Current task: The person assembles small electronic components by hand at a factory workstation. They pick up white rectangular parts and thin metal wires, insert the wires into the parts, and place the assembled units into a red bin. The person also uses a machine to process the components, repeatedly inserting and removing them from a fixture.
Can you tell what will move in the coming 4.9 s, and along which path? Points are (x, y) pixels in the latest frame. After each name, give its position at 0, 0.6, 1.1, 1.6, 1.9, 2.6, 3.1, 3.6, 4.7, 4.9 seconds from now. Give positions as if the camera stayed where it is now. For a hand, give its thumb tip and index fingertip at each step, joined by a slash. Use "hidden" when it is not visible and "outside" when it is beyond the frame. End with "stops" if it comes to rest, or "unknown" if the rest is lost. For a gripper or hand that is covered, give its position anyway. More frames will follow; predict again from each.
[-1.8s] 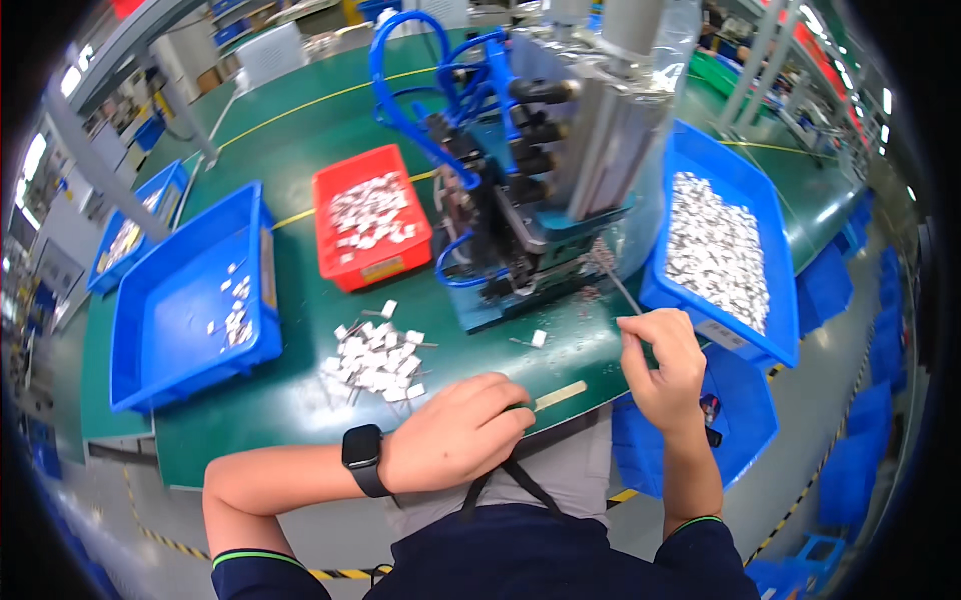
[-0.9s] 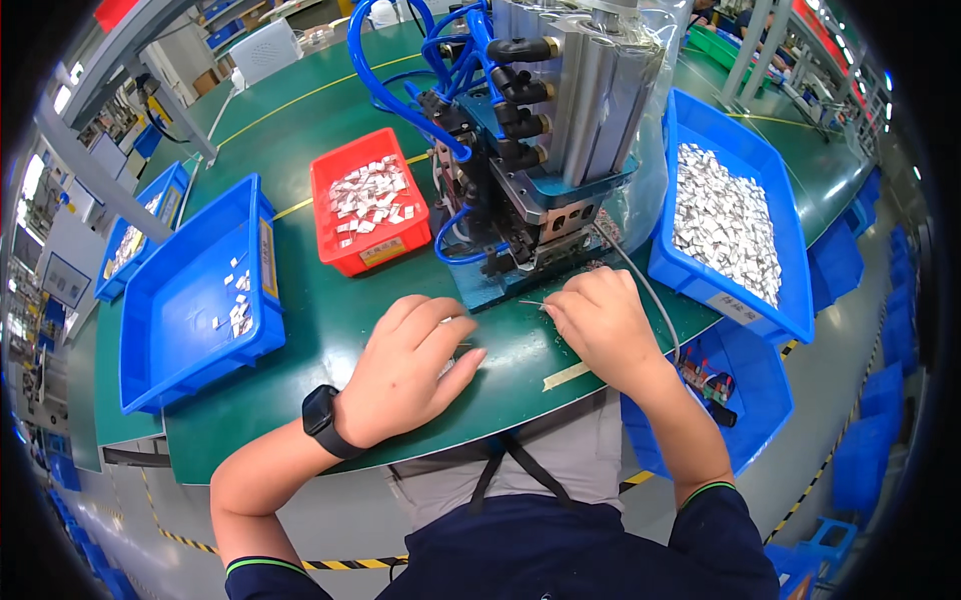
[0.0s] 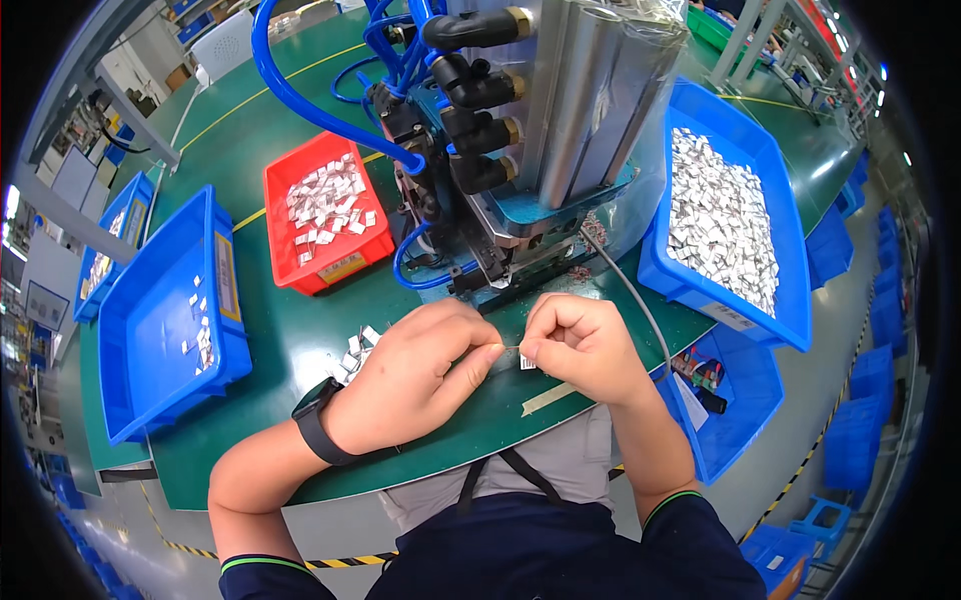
small white wired component: (527, 358) (522, 377) (554, 340) (537, 310) (530, 294) (524, 287) (517, 340) (498, 352) (539, 299) (533, 293)
left hand: (497, 361)/(491, 349) (490, 374)/(506, 353) (498, 364)/(495, 349) (522, 399)/(519, 390) (521, 402)/(521, 394) (521, 405)/(521, 397) (493, 340)/(501, 331) (487, 329)/(498, 328) (496, 347)/(506, 348) (496, 348)/(506, 349)
right hand: (523, 350)/(530, 348) (523, 364)/(524, 369) (564, 320)/(559, 333) (547, 293)/(551, 311) (540, 279)/(547, 299) (536, 275)/(545, 294) (526, 330)/(532, 336) (509, 351)/(514, 352) (552, 281)/(551, 299) (547, 276)/(547, 296)

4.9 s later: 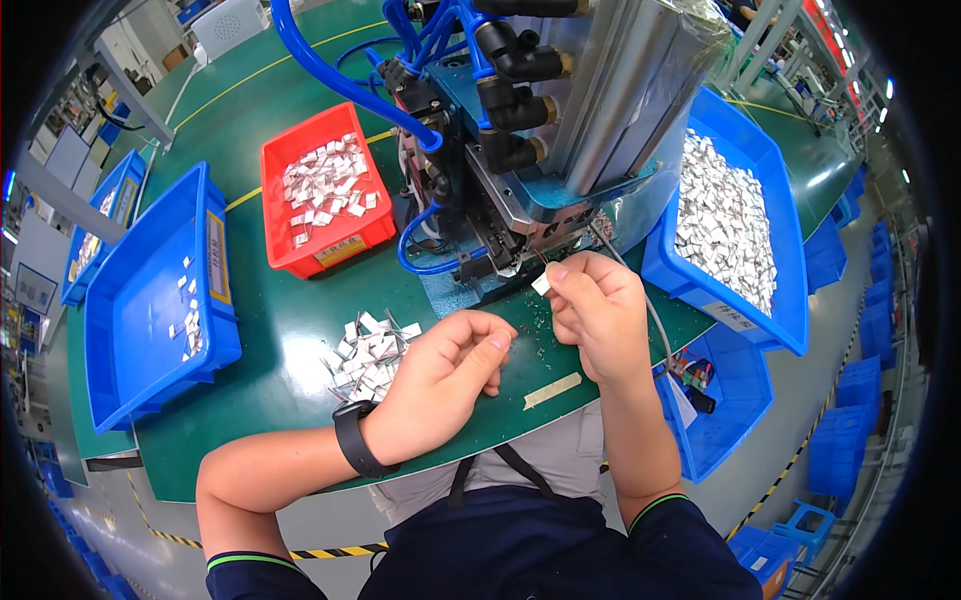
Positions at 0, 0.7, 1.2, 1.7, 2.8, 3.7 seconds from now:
small white wired component: (542, 283) (566, 267) (565, 267) (570, 283) (521, 355) (528, 367)
right hand: (557, 266)/(555, 287) (585, 253)/(576, 269) (582, 253)/(574, 269) (586, 260)/(587, 281) (529, 337)/(531, 351) (529, 343)/(537, 362)

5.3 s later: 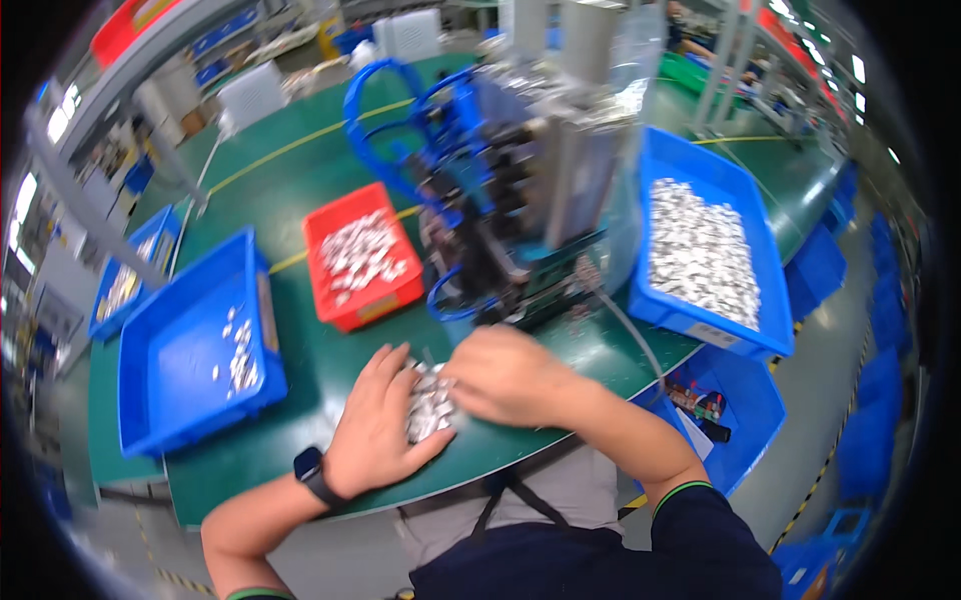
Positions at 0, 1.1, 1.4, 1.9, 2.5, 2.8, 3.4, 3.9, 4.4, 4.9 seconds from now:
small white wired component: hidden hidden (458, 376) (466, 355) (578, 329) (564, 307) (564, 304) (568, 309) (575, 332) (568, 338)
small white wired component: hidden hidden hidden hidden hidden hidden hidden hidden (473, 363) (502, 371)
left hand: (444, 432)/(416, 374) (442, 413)/(435, 387) (449, 379)/(444, 370) (444, 350)/(446, 354) (460, 418)/(477, 384) (451, 417)/(471, 389) (450, 406)/(467, 373) (448, 398)/(466, 367) (471, 368)/(474, 351) (492, 366)/(499, 360)
right hand: (457, 391)/(455, 379) (473, 384)/(470, 373) (471, 378)/(476, 369) (467, 364)/(465, 369) (574, 329)/(576, 343) (567, 301)/(566, 319) (569, 295)/(565, 314) (572, 301)/(573, 320) (571, 328)/(573, 339) (564, 344)/(587, 339)

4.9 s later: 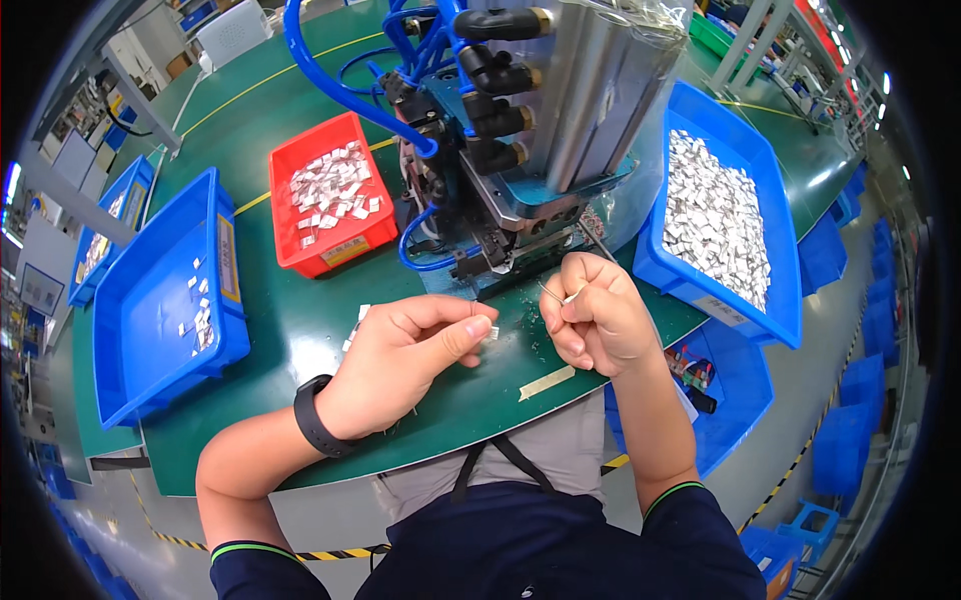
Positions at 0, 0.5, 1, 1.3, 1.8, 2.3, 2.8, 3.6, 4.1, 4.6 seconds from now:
small white wired component: (491, 331) (506, 331) (578, 275) (563, 256) (563, 253) (573, 267) (585, 271) (506, 326) (556, 361) (543, 368)
small white wired component: hidden hidden hidden hidden hidden hidden hidden (481, 326) (499, 338) (504, 348)
left hand: (479, 325)/(488, 317) (487, 330)/(496, 330) (495, 358)/(499, 357) (503, 377)/(500, 373) (503, 381)/(499, 374) (421, 385)/(444, 346) (433, 356)/(452, 337) (475, 326)/(484, 322) (475, 327)/(482, 332) (482, 333)/(491, 337)
right hand: (566, 304)/(592, 301) (513, 334)/(522, 331) (571, 279)/(578, 297) (564, 254)/(571, 273) (564, 251)/(569, 269) (574, 264)/(579, 285) (579, 270)/(581, 283) (506, 336)/(498, 334) (555, 289)/(511, 292) (530, 273)/(490, 320)

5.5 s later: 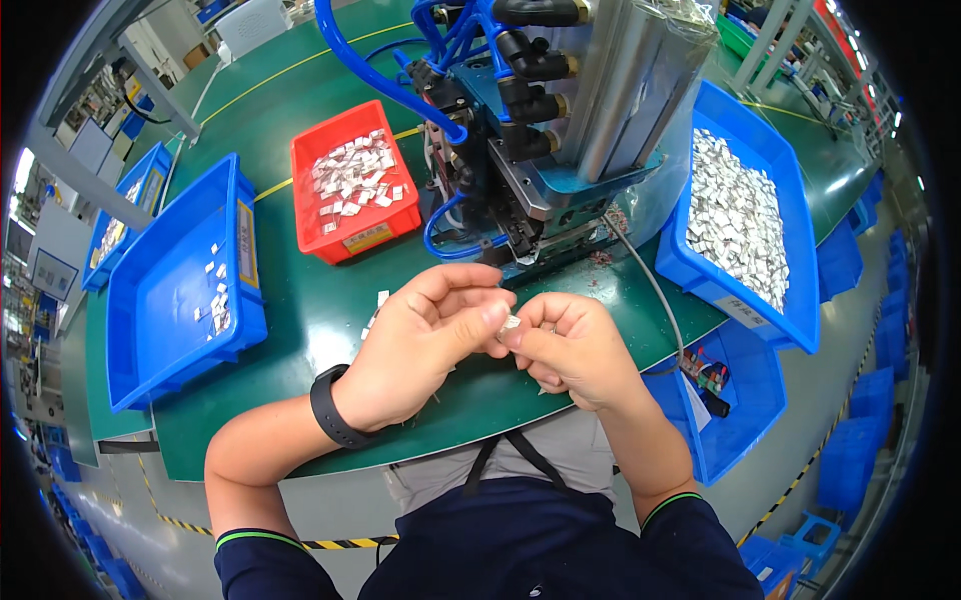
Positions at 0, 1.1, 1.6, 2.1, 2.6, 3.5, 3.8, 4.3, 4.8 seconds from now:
small white wired component: (509, 324) (582, 255) (585, 253) (597, 270) (606, 280) (548, 313) (548, 321) hidden hidden
small white wired component: hidden hidden hidden hidden hidden (519, 322) (519, 323) (525, 332) (545, 350)
left hand: (494, 310)/(494, 281) (521, 380)/(521, 371) (522, 380)/(520, 375) (438, 395)/(465, 347) (446, 360)/(462, 341) (511, 322)/(516, 320) (508, 322)/(515, 324) (513, 348)/(497, 315) (514, 355)/(501, 317)
right hand: (509, 332)/(514, 338) (587, 248)/(586, 270) (591, 243)/(587, 264) (597, 266)/(595, 283) (604, 278)/(612, 288) (536, 322)/(553, 300) (534, 325)/(547, 304) (542, 321)/(537, 324) (541, 355)/(544, 365)

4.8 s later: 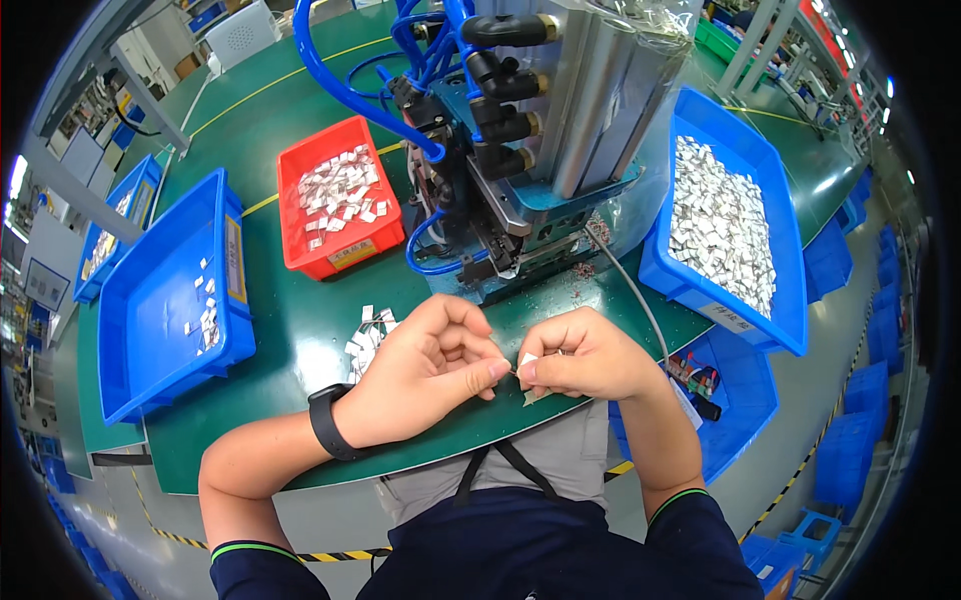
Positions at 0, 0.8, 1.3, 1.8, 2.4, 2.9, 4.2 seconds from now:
small white wired component: (529, 363) (562, 300) (580, 264) (591, 278) (611, 274) (593, 284) hidden
small white wired component: hidden hidden hidden hidden hidden (444, 337) (560, 265)
small white wired component: hidden hidden hidden hidden hidden (447, 349) (499, 388)
left hand: (497, 368)/(483, 331) (504, 399)/(502, 387) (474, 396)/(484, 375) (399, 354)/(416, 311) (408, 344)/(424, 310) (430, 333)/(439, 303) (500, 375)/(497, 357)

